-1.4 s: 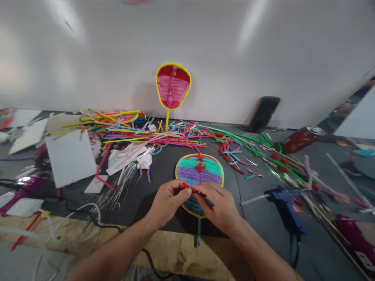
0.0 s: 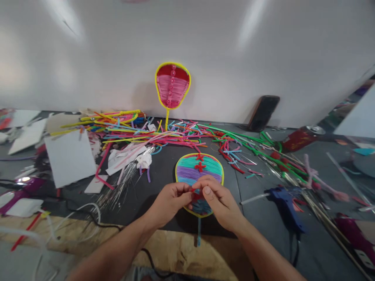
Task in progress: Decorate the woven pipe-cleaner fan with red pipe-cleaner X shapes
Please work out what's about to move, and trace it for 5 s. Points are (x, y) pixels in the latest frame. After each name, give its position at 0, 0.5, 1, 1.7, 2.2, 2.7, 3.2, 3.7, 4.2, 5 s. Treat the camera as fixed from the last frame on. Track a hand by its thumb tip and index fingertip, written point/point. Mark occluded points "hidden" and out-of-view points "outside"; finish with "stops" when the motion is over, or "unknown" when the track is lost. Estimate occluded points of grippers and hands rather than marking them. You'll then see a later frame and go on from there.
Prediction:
small red pipe-cleaner X: (195, 194) (191, 189) (195, 206) (197, 207) (197, 208) (198, 204) (198, 203) (196, 198) (197, 200) (193, 186)
left hand: (197, 195)/(197, 198) (193, 189)/(190, 193) (198, 205)/(197, 208) (201, 203)/(198, 207) (198, 204)/(194, 207) (201, 202)/(195, 206) (200, 204)/(197, 204) (199, 203)/(196, 203) (200, 201)/(197, 201) (194, 189)/(192, 188)
right hand: (203, 188)/(192, 189) (202, 190)/(192, 182) (196, 201)/(192, 202) (198, 198)/(198, 206) (197, 200)/(195, 205) (201, 197)/(197, 199) (199, 197)/(194, 200) (199, 196)/(191, 194) (198, 192)/(193, 196) (196, 191)/(196, 196)

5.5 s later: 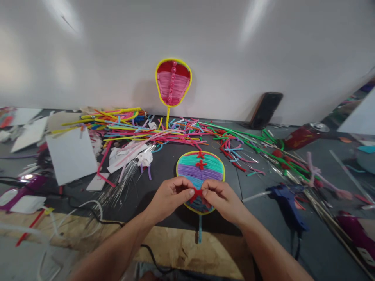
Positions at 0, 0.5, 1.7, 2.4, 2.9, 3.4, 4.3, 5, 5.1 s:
small red pipe-cleaner X: (198, 193) (197, 187) (195, 187) (195, 190) (192, 184) (193, 187) (192, 186) (192, 195) (193, 193)
left hand: (195, 191)/(194, 192) (193, 189)/(193, 189) (193, 187)/(191, 194) (194, 187)/(190, 196) (187, 178)/(187, 183) (192, 187)/(190, 188) (195, 187)/(191, 191) stops
right hand: (200, 189)/(205, 199) (193, 193)/(195, 204) (194, 191)/(197, 204) (194, 193)/(197, 206) (193, 190)/(192, 197) (198, 187)/(197, 198) (198, 196)/(190, 198) (197, 195)/(194, 197) (198, 194)/(195, 196)

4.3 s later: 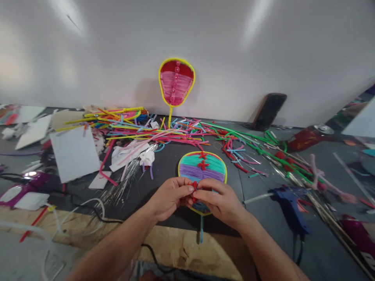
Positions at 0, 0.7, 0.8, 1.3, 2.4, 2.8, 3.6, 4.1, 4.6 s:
small red pipe-cleaner X: (195, 187) (195, 195) (195, 193) (197, 188) (198, 186) (198, 184) (197, 190) stops
right hand: (201, 196)/(193, 198) (200, 195)/(197, 197) (200, 194)/(198, 196) (203, 190)/(199, 193) (206, 187)/(199, 191) (203, 187)/(202, 190) (204, 191)/(199, 193) (202, 196)/(198, 196) (199, 192)/(200, 196)

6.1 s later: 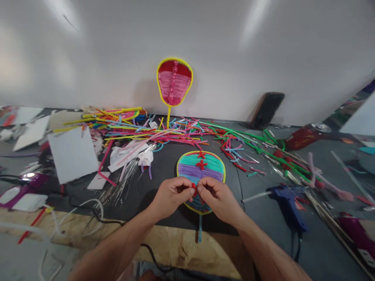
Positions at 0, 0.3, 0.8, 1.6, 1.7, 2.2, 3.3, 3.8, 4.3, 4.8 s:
left hand: (199, 191)/(195, 194) (191, 180)/(194, 186) (195, 187)/(193, 182) (194, 189)/(196, 190) (193, 189)/(197, 191) (195, 187)/(193, 187) (196, 191)/(194, 196) (198, 191)/(193, 195) (199, 191)/(195, 195) (197, 189)/(197, 191)
right hand: (198, 187)/(198, 193) (200, 183)/(204, 191) (196, 187)/(198, 193) (196, 189)/(199, 194) (196, 189)/(199, 194) (202, 183)/(197, 184) (201, 191)/(196, 193) (201, 189)/(194, 192) (199, 189)/(198, 194) (203, 182)/(203, 188)

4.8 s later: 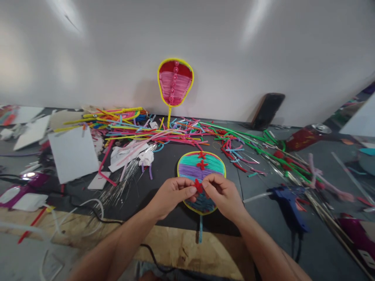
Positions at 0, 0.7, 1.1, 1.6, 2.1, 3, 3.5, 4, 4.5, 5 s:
small red pipe-cleaner X: (198, 187) (196, 186) (195, 181) (195, 189) (197, 184) (192, 176) (192, 175) (194, 177) (191, 175) (194, 176)
blue hot glue gun: (287, 201) (287, 201) (287, 201) (287, 201) (287, 201) (289, 197) (300, 200) (268, 198) (229, 196) (229, 197)
left hand: (197, 190)/(197, 192) (195, 188)/(195, 196) (192, 181)/(193, 185) (194, 188)/(189, 176) (195, 190)/(194, 185) (187, 177)/(188, 179) (187, 178)/(188, 180) (189, 180)/(190, 182) (187, 178)/(188, 180) (190, 180)/(190, 183)
right hand: (204, 182)/(204, 189) (199, 189)/(199, 194) (197, 186)/(198, 191) (197, 193)/(201, 198) (198, 188)/(204, 195) (294, 204)/(298, 198) (302, 210)/(308, 199) unknown

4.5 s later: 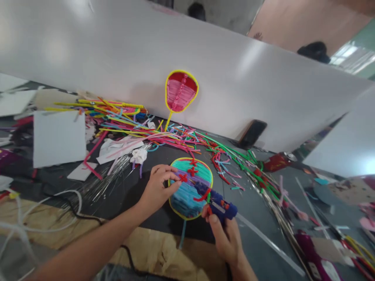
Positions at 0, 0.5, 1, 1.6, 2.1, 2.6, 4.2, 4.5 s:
small red pipe-cleaner X: (183, 178) (186, 180) (186, 181) (186, 181) (185, 180) (193, 185) stops
blue hot glue gun: (216, 201) (214, 204) (213, 204) (213, 204) (219, 201) (261, 205) (259, 204) (259, 203)
left hand: (179, 181)/(180, 183) (181, 183)/(181, 186) (181, 184)/(182, 186) (181, 184)/(182, 186) (180, 182)/(181, 184) (182, 186)/(190, 191) (184, 178)/(191, 176) (182, 183)/(194, 180)
right hand: (213, 213)/(205, 215) (209, 214)/(203, 214) (208, 215)/(204, 211) (207, 215)/(202, 207) (214, 212)/(208, 216) (252, 209)/(241, 218) (249, 208)/(237, 215) (248, 208)/(235, 214)

